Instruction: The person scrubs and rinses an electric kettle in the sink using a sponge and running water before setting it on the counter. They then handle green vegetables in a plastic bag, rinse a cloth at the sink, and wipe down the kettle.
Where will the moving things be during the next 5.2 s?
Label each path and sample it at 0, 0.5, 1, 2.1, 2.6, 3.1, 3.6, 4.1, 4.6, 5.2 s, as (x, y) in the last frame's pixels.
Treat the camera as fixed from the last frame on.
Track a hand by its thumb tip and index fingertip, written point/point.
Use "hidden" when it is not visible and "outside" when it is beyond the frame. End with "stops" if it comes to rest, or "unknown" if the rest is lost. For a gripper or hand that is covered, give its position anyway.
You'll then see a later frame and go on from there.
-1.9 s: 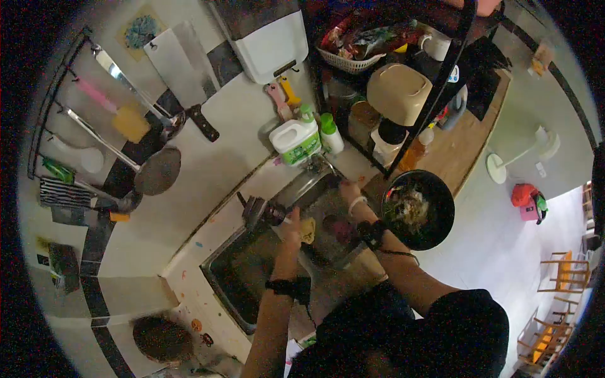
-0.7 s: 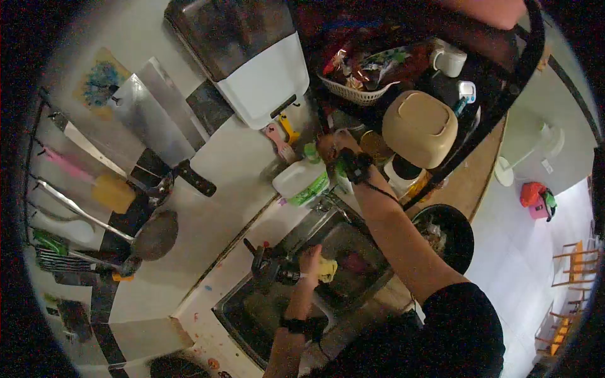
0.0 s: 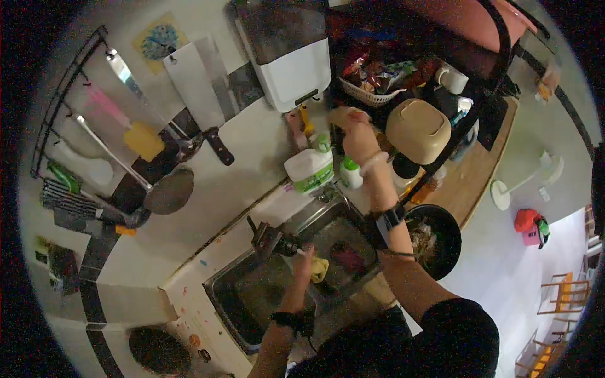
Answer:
yellow cleaning cloth: (319, 269) (316, 275) (310, 281) (319, 276) (319, 270) (315, 240) (316, 258) (318, 276) (320, 249) (306, 267)
tan loofah sponge: (341, 117) (289, 152) (294, 145) (297, 159) (293, 140) stops
left hand: (314, 245)/(311, 250) (309, 253)/(309, 255) (300, 259)/(302, 264) (311, 253)/(308, 253) (310, 249)/(312, 251) (308, 248)/(309, 247) (304, 267)/(303, 259) (313, 265)/(319, 262) (310, 243)/(306, 244) (296, 255)/(294, 250)
right hand: (346, 130)/(340, 123) (307, 157)/(304, 145) (296, 182)/(297, 170) (295, 152)/(296, 154) (296, 144)/(299, 139) (309, 243)/(311, 239) (297, 263)/(301, 254) (303, 245)/(306, 246) (325, 254)/(325, 242) (300, 253)/(291, 256)

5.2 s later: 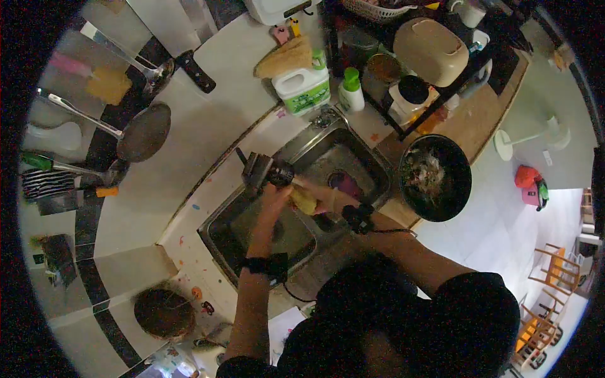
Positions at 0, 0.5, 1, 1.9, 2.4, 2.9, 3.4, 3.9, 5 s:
yellow cleaning cloth: (303, 200) (318, 195) (305, 197) (303, 211) (299, 258) (297, 298) (295, 330) outside outside
left hand: (292, 187)/(289, 181) (252, 161)/(257, 159) (253, 176)/(263, 165) (286, 183)/(299, 190) (289, 184)/(291, 186) (271, 198)/(271, 200) (304, 343)/(304, 342) outside outside
right hand: (295, 185)/(286, 189) (315, 187)/(313, 184) (315, 181)/(302, 184) (304, 219)/(306, 220) (304, 220)/(293, 210) (290, 223)/(285, 214) (280, 324)/(282, 319) outside outside

